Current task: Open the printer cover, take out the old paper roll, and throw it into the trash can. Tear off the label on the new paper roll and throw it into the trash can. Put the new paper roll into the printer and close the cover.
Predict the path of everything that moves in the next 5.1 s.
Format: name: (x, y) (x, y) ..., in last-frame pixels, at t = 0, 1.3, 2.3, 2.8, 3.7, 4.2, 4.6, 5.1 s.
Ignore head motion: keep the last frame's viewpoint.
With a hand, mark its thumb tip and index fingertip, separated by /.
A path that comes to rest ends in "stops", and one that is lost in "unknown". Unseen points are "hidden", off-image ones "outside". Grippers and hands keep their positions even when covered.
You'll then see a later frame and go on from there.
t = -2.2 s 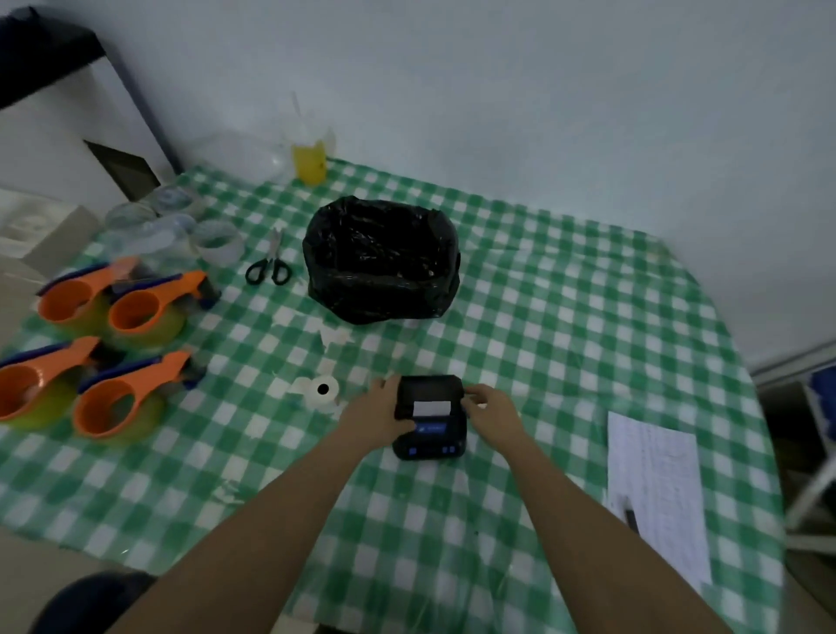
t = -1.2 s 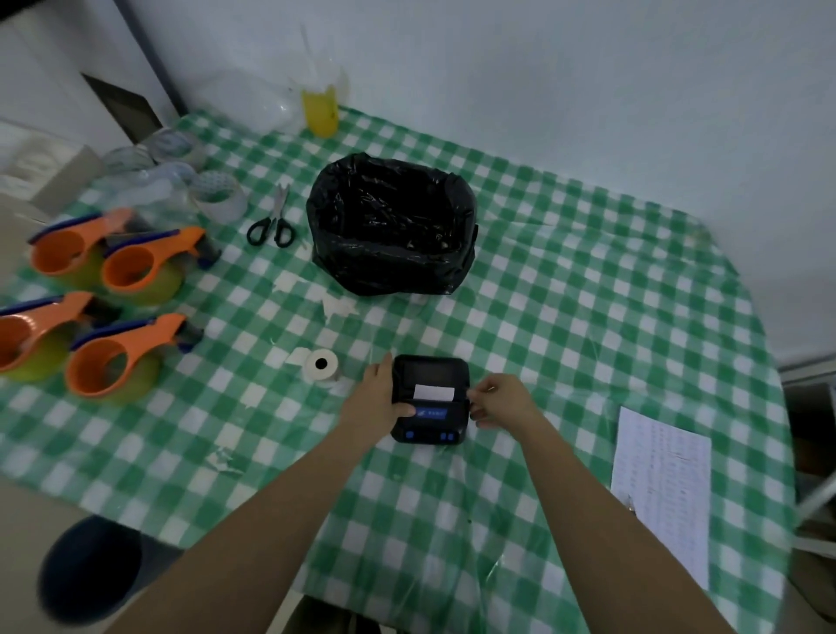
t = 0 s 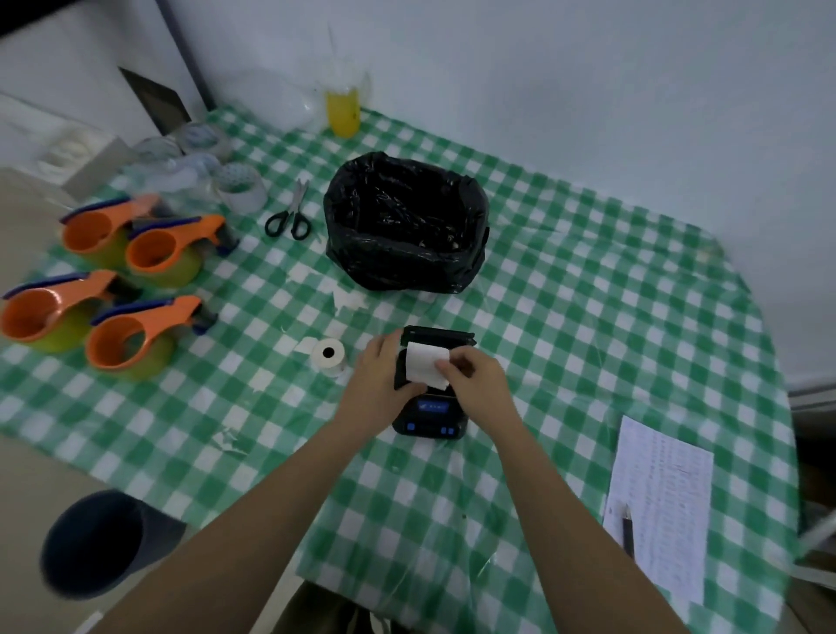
small used paper roll: (427, 365) (392, 230) stops
full white paper roll: (329, 356) (333, 346) (412, 297) (384, 267) (435, 364) (433, 370) (431, 370) (437, 391)
small pink label: hidden hidden (439, 276) (425, 206) (420, 243) stops
left hand: (423, 381)/(403, 328) (346, 356)/(335, 333) (402, 297)/(406, 278) (376, 266)/(374, 252) (426, 364)/(419, 340) (415, 365)/(416, 362) (414, 334)/(417, 325) (395, 390)/(417, 366)
right hand: (439, 360)/(442, 366) (393, 323)/(384, 313) (454, 267)/(442, 266) (422, 214)/(430, 215) (441, 385)/(447, 353) (445, 381)/(441, 367) (444, 389)/(445, 393) (447, 401)/(450, 401)

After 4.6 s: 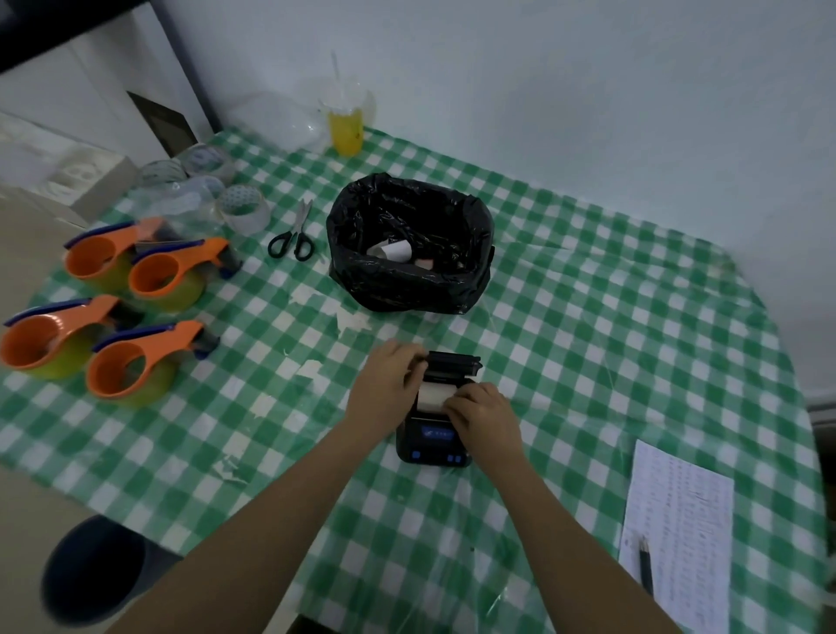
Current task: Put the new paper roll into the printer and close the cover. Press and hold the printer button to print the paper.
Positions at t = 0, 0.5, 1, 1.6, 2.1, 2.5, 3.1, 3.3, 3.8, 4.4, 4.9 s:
full white paper roll: (436, 397) (444, 427) stops
left hand: (419, 361)/(422, 351) (400, 418)/(422, 392) (400, 422)/(426, 389) (414, 454)/(409, 410) stops
right hand: (450, 416)/(451, 420) (454, 430)/(457, 429) (457, 432)/(452, 390) (464, 443)/(475, 418) stops

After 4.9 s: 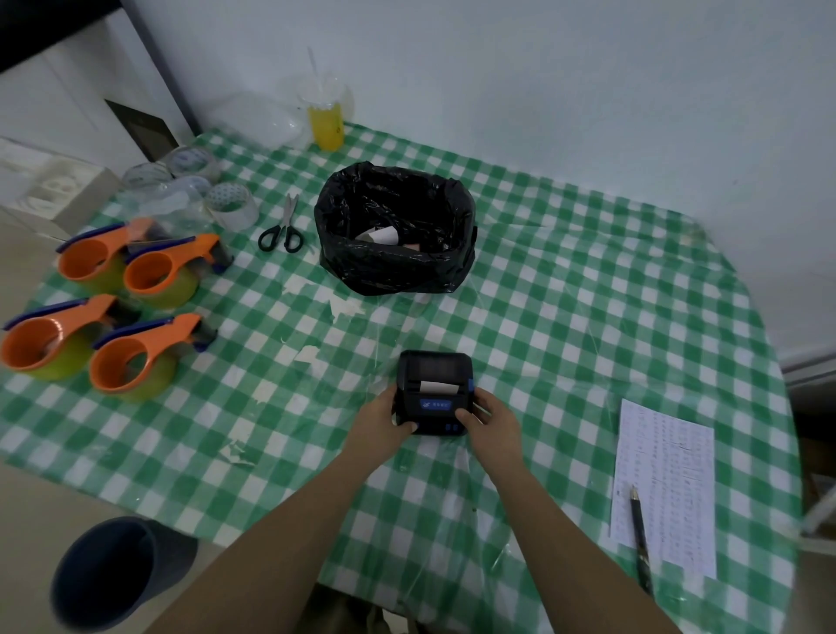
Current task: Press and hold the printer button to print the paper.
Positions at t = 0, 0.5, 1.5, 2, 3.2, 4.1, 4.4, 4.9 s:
right hand: (461, 412)/(471, 389) (461, 413)/(471, 389) (459, 430)/(463, 398) stops

